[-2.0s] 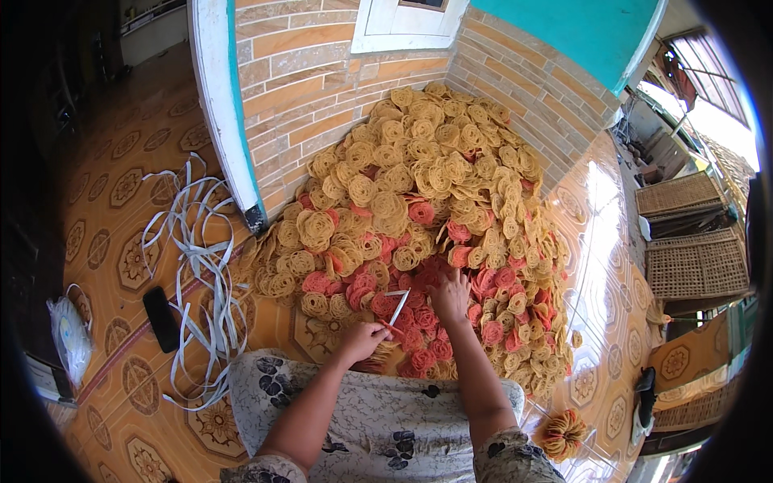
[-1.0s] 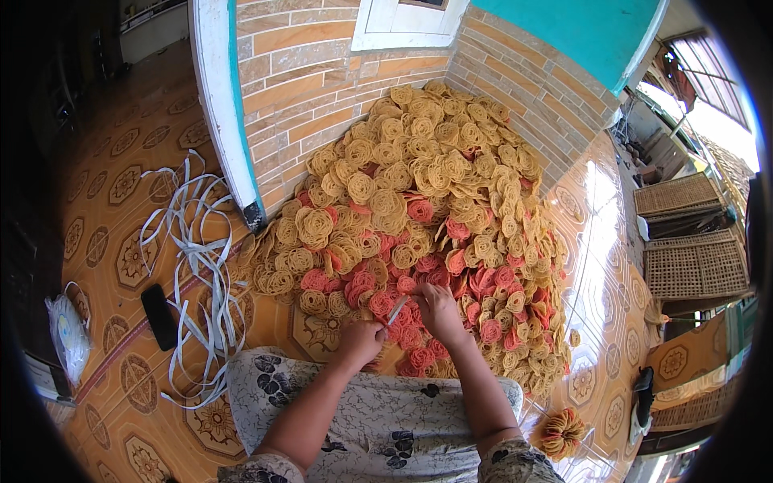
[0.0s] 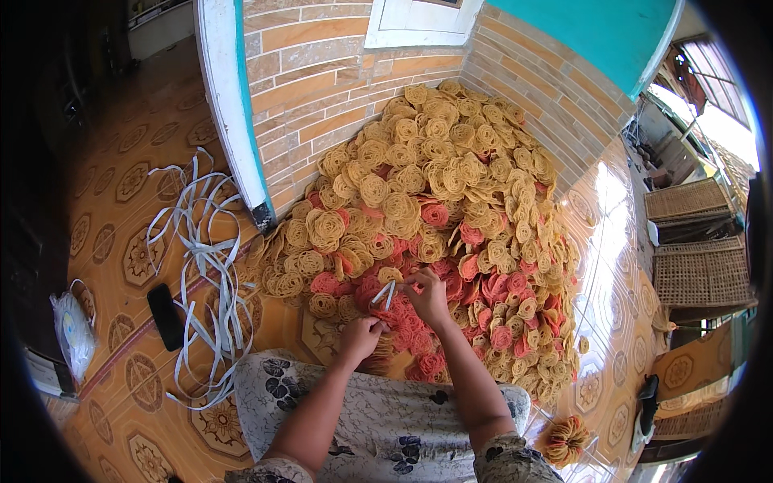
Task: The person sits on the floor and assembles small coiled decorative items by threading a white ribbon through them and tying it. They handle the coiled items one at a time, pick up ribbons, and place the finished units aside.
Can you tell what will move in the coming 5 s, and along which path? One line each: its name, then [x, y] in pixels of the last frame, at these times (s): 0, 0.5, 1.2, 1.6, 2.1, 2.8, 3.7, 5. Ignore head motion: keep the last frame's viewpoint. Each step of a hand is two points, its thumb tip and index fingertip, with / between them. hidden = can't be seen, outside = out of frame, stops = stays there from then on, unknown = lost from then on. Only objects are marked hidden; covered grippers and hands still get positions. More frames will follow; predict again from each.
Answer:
yellow coiled disc: hidden [421, 278] [404, 299] hidden hidden hidden hidden hidden
left hand: [384, 323]/[382, 328] [391, 328]/[388, 334] [393, 328]/[391, 333] [391, 326]/[389, 331] [396, 332]/[393, 337] [387, 325]/[385, 330] [395, 332]/[392, 336] [394, 332]/[392, 337]
right hand: [403, 290]/[406, 287] [420, 288]/[424, 279] [413, 305]/[410, 297] [421, 258]/[438, 239] [426, 294]/[423, 287] [414, 275]/[417, 271] [440, 283]/[442, 281] [432, 305]/[427, 297]

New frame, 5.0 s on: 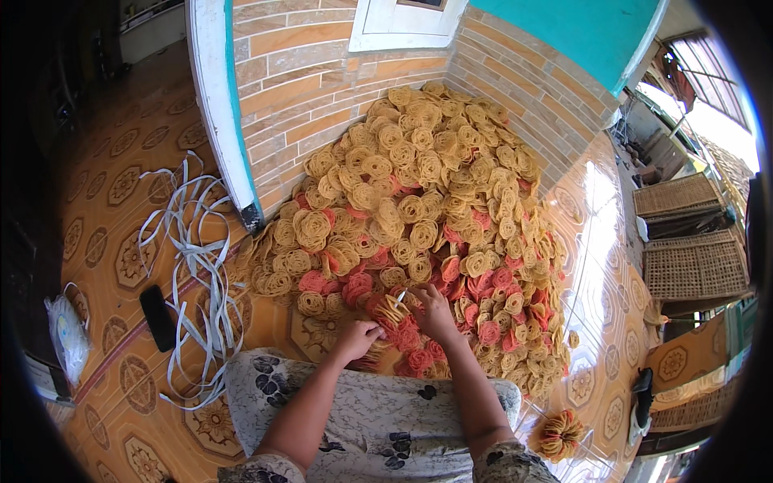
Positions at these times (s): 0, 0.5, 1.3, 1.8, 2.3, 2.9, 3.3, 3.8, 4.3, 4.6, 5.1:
white ribbon strung with yellow and red coils: [380, 333] [381, 332] [380, 331] [379, 333] [377, 343] [358, 339] [365, 342] stops
red coiled disc: hidden hidden hidden hidden hidden hidden [411, 279] [407, 289] [381, 321] hidden hidden
red coiled disc: hidden hidden hidden hidden hidden hidden hidden hidden [407, 310] [417, 290] [380, 315]
left hand: [382, 329]/[380, 334] [382, 328]/[381, 333] [382, 328]/[379, 332] [383, 329]/[382, 332] [387, 319]/[389, 310] [369, 313]/[372, 315] [378, 324]/[381, 325] stops
right hand: [418, 302]/[413, 294] [408, 307]/[414, 296] [422, 269]/[424, 260] [408, 299]/[410, 296] [393, 297]/[411, 296] [399, 299]/[400, 287] [422, 281]/[421, 280] [411, 294]/[409, 286] [404, 318]/[413, 312] [417, 300]/[424, 296] [401, 320]/[394, 312]

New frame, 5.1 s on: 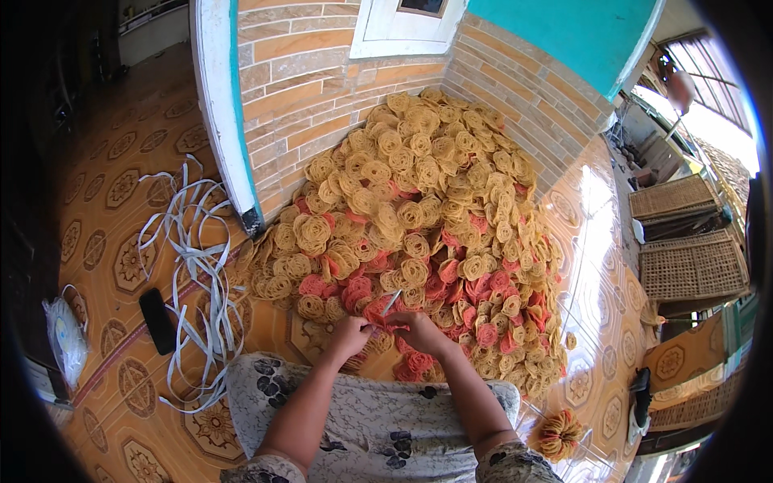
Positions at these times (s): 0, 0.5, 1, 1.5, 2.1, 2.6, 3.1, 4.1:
right hand: [400, 323]/[393, 315] [419, 295]/[429, 285] [407, 301]/[410, 298] [412, 288]/[419, 285] [394, 283]/[400, 277] [410, 280]/[412, 281] [411, 284]/[413, 283] [413, 286]/[418, 284]

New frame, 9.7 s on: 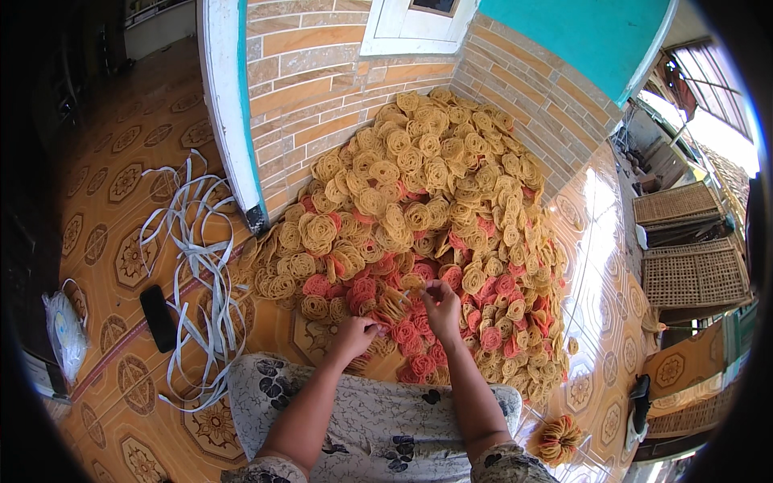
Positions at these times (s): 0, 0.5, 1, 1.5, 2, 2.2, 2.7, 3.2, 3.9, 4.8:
white ribbon strung with yellow and red coils: [382, 332] [380, 329] [383, 331] [385, 333] [389, 334] [387, 331] [380, 335] [374, 331] [374, 334] [331, 325]
red coiled disc: hidden [421, 299] [414, 286] [428, 291] [428, 295] [429, 290] [429, 292] [420, 277] [421, 287] hidden
left hand: [381, 325]/[381, 328] [382, 324]/[382, 327] [381, 326]/[382, 330] [382, 328]/[383, 326] [405, 295]/[406, 287] [418, 316]/[400, 269] [415, 307]/[407, 275] [393, 298]/[390, 293] [396, 304]/[392, 301] [292, 262]/[287, 265]
right hand: [422, 292]/[427, 289] [425, 308]/[431, 290] [418, 296]/[427, 288] [420, 295]/[429, 288] [414, 291]/[435, 294] [419, 282]/[441, 288] [419, 291]/[435, 296] [417, 293]/[420, 281] [424, 287]/[425, 283] [382, 406]/[382, 403]

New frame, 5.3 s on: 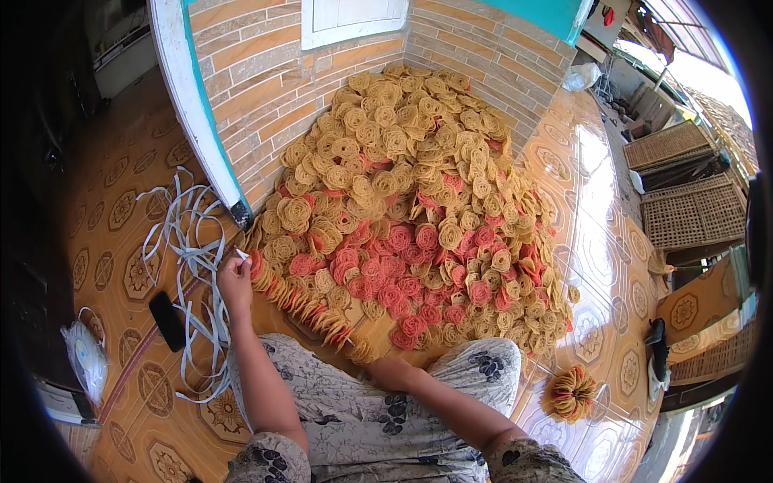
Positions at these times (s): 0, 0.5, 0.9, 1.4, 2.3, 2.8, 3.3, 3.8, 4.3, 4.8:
white ribbon strung with yellow and red coils: [307, 310] [279, 291] [276, 300] [270, 298] [306, 281] [323, 268] [373, 306] [368, 304] stops
left hand: [248, 259]/[244, 266] [231, 235]/[224, 241] [224, 254]/[217, 259] [224, 257]/[217, 264] [206, 249]/[203, 252] [234, 223]/[230, 224] [267, 282]/[269, 282] [258, 277]/[263, 275] [264, 270]/[267, 269] [294, 290]/[292, 281]
right hand: [371, 380]/[370, 375] [364, 365]/[364, 362] [340, 343]/[335, 333] [334, 325]/[329, 319] [399, 272]/[402, 275] [395, 274]/[397, 279] [443, 279]/[449, 283] [447, 282]/[452, 286] stops

